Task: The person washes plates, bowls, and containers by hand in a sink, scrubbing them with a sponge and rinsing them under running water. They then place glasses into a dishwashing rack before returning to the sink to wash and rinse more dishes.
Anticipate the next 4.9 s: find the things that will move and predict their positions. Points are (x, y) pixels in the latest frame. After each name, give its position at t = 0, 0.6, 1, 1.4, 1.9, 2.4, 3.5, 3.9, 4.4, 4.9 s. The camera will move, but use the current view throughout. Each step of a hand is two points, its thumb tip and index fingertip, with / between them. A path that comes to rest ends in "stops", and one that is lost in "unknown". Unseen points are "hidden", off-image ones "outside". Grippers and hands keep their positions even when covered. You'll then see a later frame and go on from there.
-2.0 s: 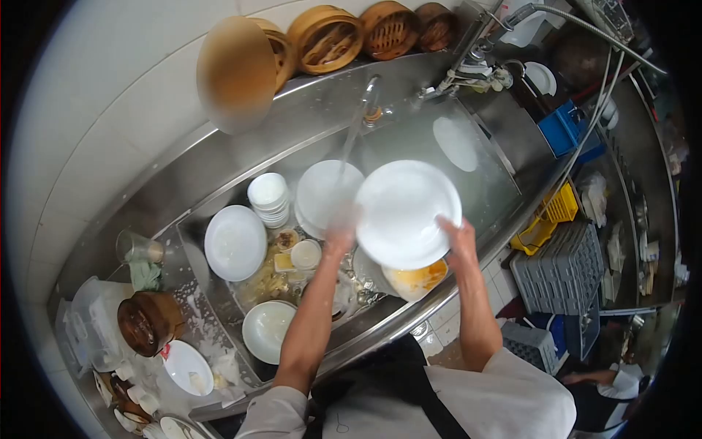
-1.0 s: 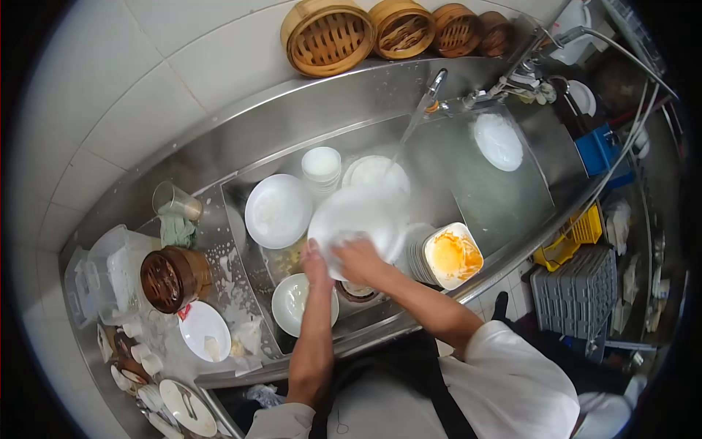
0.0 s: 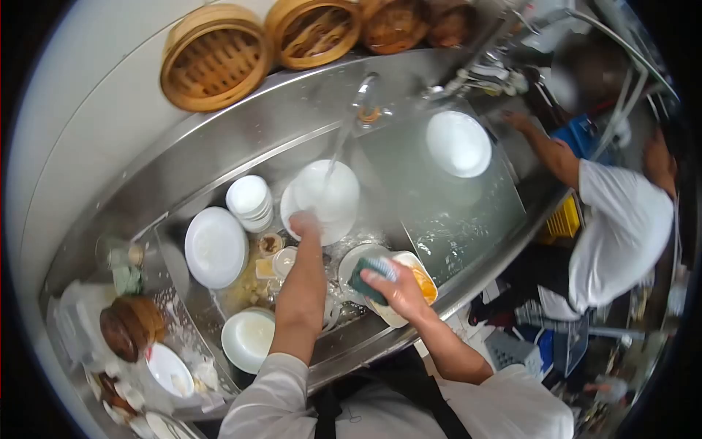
green scrubbing sponge: (372, 279) (267, 261) (332, 258) (406, 252) (307, 246) hidden (84, 354) (263, 294) (313, 290) (371, 283)
white plate: (318, 209) (281, 268) (334, 279) (489, 199) (489, 199) hidden hidden hidden hidden hidden
white plate: hidden (311, 214) (311, 214) (318, 205) (283, 282) (434, 205) (415, 246) (415, 246) hidden hidden
white plate: hidden hidden hidden hidden (331, 225) (316, 213) (239, 292) (287, 286) (404, 218) (416, 164)
left hand: (312, 210)/(304, 215) (261, 263)/(249, 255) (309, 252)/(301, 244) (310, 208)/(298, 211) (269, 275)/(271, 267) (309, 231)/(292, 229) (249, 313)/(249, 304) (253, 285)/(250, 276) (341, 219)/(334, 212) (308, 228)/(299, 227)
right hand: (368, 271)/(368, 266) (273, 250)/(279, 241) (371, 274)/(369, 258) (416, 230)/(406, 237) (299, 242)/(299, 233) (454, 211)/(450, 214) (93, 360)/(81, 347) (267, 296)/(270, 293) (439, 219)/(436, 216) (365, 280)/(367, 270)

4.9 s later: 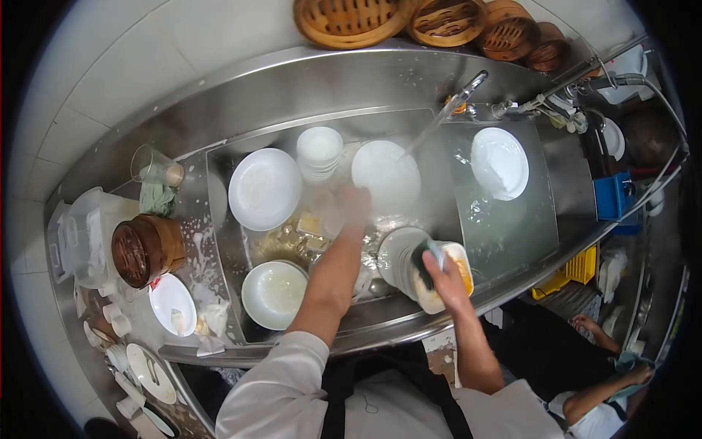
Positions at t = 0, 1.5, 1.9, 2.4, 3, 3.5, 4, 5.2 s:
green scrubbing sponge: (428, 261) (437, 253) (338, 233) (406, 229) (480, 223) (128, 239) (65, 248) (402, 219)
white plate: hidden (388, 186) (322, 209) (377, 236) (505, 192) (505, 192) (505, 192) hidden
white deep plate: (264, 189) (264, 189) (264, 189) (264, 189) (264, 189) (264, 192) (245, 176) (298, 229)
left hand: (367, 195)/(357, 192) (364, 190)/(356, 188) (282, 211)/(279, 199) (348, 228)/(351, 220) (319, 178)/(315, 182) (248, 216)/(251, 215) (219, 232)/(222, 224) (293, 233)/(292, 230)
right hand: (426, 256)/(426, 249) (442, 238)/(432, 239) (332, 233)/(340, 219) (397, 241)/(382, 227) (496, 203)/(488, 204) (110, 227)/(112, 191) (69, 256)/(63, 244) (385, 227)/(380, 203)

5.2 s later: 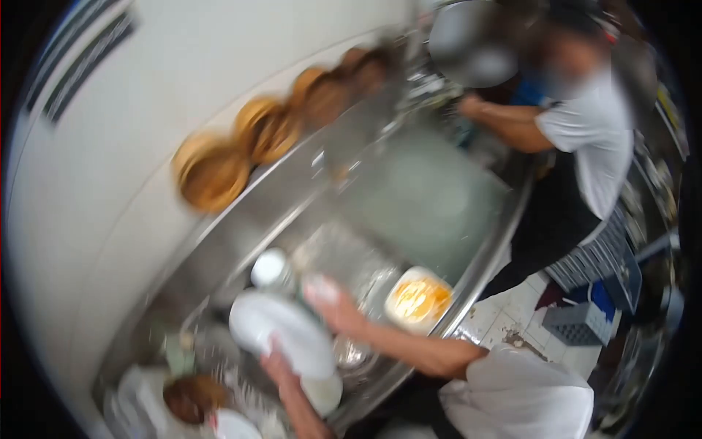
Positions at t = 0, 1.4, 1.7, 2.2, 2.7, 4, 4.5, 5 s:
green scrubbing sponge: (319, 290) (293, 296) (132, 425) (179, 350) (256, 315) hidden (348, 246) (287, 329)
white deep plate: (282, 333) (378, 198) (378, 198) (378, 198) (378, 198) hidden hidden hidden
white shallow bowl: hidden (258, 318) (257, 332) (270, 316) (242, 319) (427, 177) (367, 217) hidden
white shallow bowl: hidden hidden hidden hidden hidden (260, 320) (260, 320) (278, 337)
left hand: (277, 336)/(279, 335) (268, 328)/(275, 334) (266, 310)/(270, 314) (246, 303)/(246, 303) (232, 327)/(227, 320) (307, 255)/(286, 247) (258, 335)/(258, 337) (263, 347)/(261, 346)
right hand: (308, 302)/(300, 289) (288, 277)/(279, 279) (142, 427)/(126, 417) (175, 354)/(173, 340) (261, 328)/(256, 313) (452, 191)/(458, 188) (330, 240)/(344, 228) (289, 337)/(282, 323)

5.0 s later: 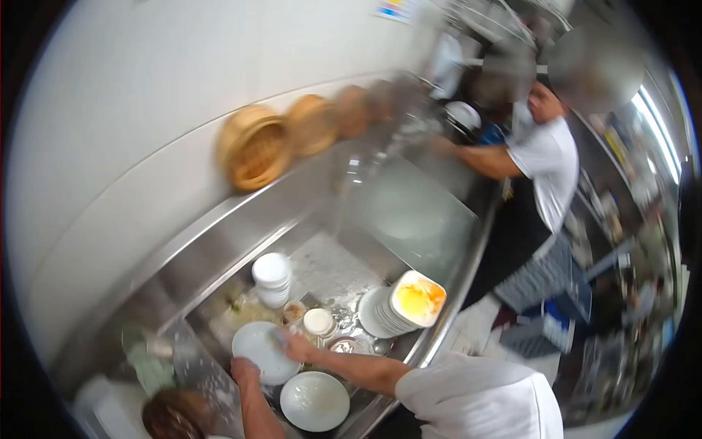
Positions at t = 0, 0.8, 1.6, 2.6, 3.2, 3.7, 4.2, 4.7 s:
green scrubbing sponge: (281, 339) (255, 331) (303, 330) hidden (318, 267) outside (332, 326) (321, 327)
white shallow bowl: (264, 351) (272, 341) (324, 308) (401, 245) (373, 238) hidden hidden hidden
white shallow bowl: hidden hidden (271, 337) (271, 337) (249, 339) (290, 369) (329, 298) (326, 319)
left hand: (249, 363)/(245, 362) (243, 346)/(231, 336) (291, 333)/(285, 327) (289, 316)/(272, 316) (246, 351)/(230, 352) (257, 373)/(258, 364) (308, 316)/(299, 313) (326, 319)/(323, 318)
right hand: (283, 348)/(276, 333) (256, 346)/(258, 332) (309, 330)/(302, 318) (426, 249)/(422, 247) (318, 247)/(301, 246) outside (334, 318)/(332, 306) (349, 283)/(336, 282)

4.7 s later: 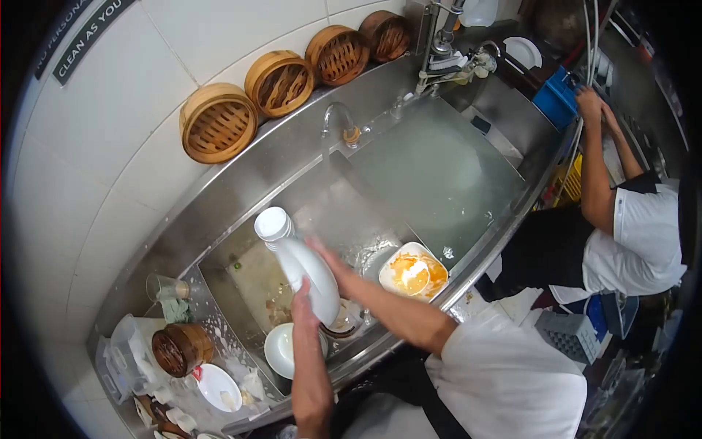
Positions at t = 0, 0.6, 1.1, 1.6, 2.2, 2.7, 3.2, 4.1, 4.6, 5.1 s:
green scrubbing sponge: (295, 288) (280, 288) hidden hidden (304, 196) (153, 355) hidden hidden hidden (249, 318)
white shallow bowl: (308, 280) (294, 301) (303, 274) (385, 196) (426, 145) (426, 145) (426, 145) hidden hidden hidden
large deep white bowl: (293, 350) (293, 350) (293, 350) (293, 350) (293, 350) (298, 352) (292, 350) (273, 304) (248, 298) (244, 300)
left hand: (298, 282)/(304, 278) (254, 316)/(254, 305) (281, 282)/(274, 270) (341, 160)/(342, 156) (273, 368)/(270, 364) (272, 334)/(272, 332) (267, 338)/(268, 337) (266, 329)/(254, 308) (262, 325)/(235, 318) (268, 319)/(263, 310)
right hand: (316, 253)/(307, 249) (281, 305)/(283, 296) (336, 285)/(333, 272) (415, 204)/(423, 189) (302, 188)/(296, 184) (153, 364)/(151, 356) (320, 195)/(321, 194) (267, 296)/(267, 293) (276, 300)/(276, 289) (242, 321)/(236, 307)

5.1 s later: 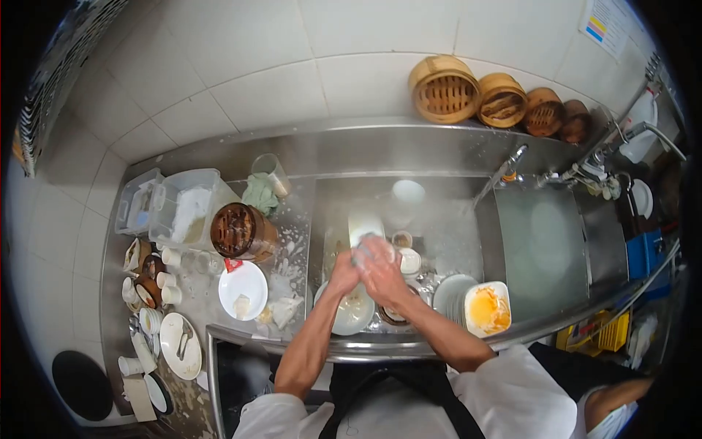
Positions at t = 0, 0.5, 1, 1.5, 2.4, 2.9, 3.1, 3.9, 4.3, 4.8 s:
green scrubbing sponge: (371, 252) (344, 268) (317, 284) (290, 298) (254, 307) (236, 311) hidden hidden hidden (377, 301)
large deep white bowl: (367, 236) (360, 269) (358, 259) (263, 310) (174, 308) (220, 305) (248, 312) (320, 278) (350, 288) (360, 301)
left hand: (376, 265)/(374, 255) (364, 294)/(364, 286) (373, 291)/(370, 283) (289, 338)/(288, 327) (177, 328)/(177, 314) (203, 324)/(209, 309) (228, 327)/(233, 312) (292, 300)/(301, 277) (324, 309)/(333, 288) (347, 307)/(352, 294)
right hand: (362, 251)/(365, 236) (337, 247)/(343, 244) (376, 245)/(362, 249) (280, 273)/(274, 273) (155, 287)/(159, 283) (236, 318)/(238, 303) (250, 302)/(253, 294) (316, 320)/(314, 305) (338, 288)/(335, 276) (369, 307)/(371, 292)

